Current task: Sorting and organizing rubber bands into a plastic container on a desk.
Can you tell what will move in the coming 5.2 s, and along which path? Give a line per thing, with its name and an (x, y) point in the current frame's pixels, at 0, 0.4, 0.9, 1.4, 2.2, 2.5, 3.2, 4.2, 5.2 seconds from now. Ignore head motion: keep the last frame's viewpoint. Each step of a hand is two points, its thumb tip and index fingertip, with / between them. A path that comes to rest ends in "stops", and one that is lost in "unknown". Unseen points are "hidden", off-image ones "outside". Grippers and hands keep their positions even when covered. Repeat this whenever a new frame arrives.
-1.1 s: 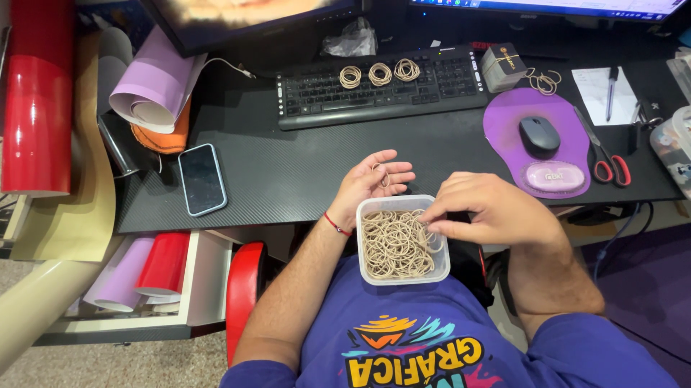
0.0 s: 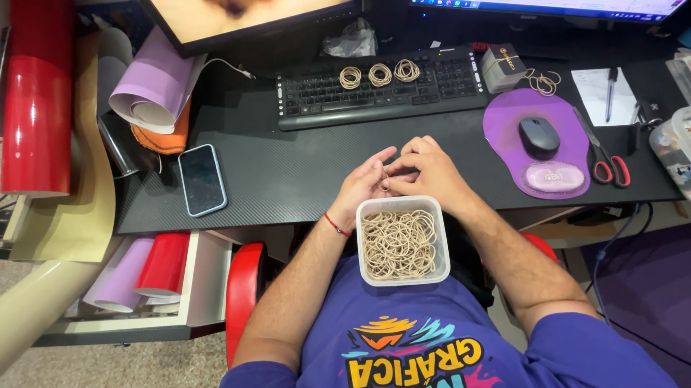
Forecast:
coiled bundle of tan rubber bands: (406, 70) (406, 70) (406, 70) (406, 70) (405, 72) (404, 72) (402, 74) (408, 67) (368, 172)
single tan rubber band: (385, 179) (383, 180) (426, 174) hidden hidden hidden hidden hidden hidden
left hand: (381, 163)/(393, 147) (374, 154)/(397, 147) (364, 152)/(394, 150) (367, 153)/(394, 151) (369, 152)/(395, 153) (369, 151)/(394, 152) (370, 152)/(393, 152) (372, 153)/(391, 151) (360, 147)/(386, 148)
right hand: (387, 183)/(389, 172) (388, 183)/(390, 177) (422, 169)/(426, 166) (402, 185)/(400, 180) (411, 64)/(415, 58) (405, 68)/(412, 65) (404, 71)/(412, 66) (414, 61)/(418, 68) (372, 164)/(369, 159)

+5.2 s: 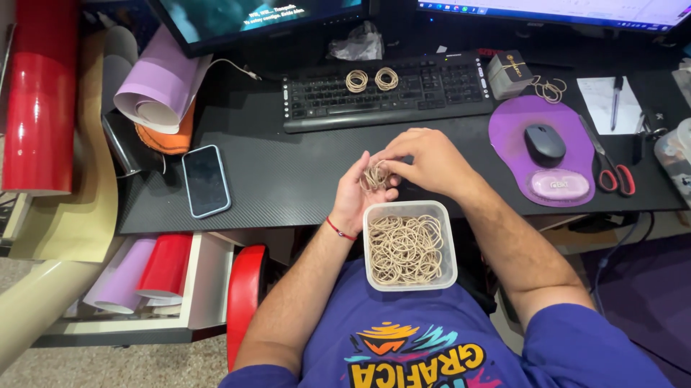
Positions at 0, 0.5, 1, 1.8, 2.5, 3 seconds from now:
coiled bundle of tan rubber bands: (375, 176) (378, 180) (377, 179) (356, 176) stops
single tan rubber band: hidden (359, 149) (359, 149) (359, 149) (404, 142) hidden
left hand: (366, 150)/(392, 151) (377, 160)/(390, 154) (373, 159)/(390, 154) (345, 159)/(361, 152) (337, 156)/(365, 150) (337, 155)/(367, 154)
right hand: (379, 168)/(376, 162) (392, 169)/(387, 166) (409, 224)/(412, 223) (388, 163)/(385, 152) (414, 151)/(415, 150) (416, 254)/(410, 247)

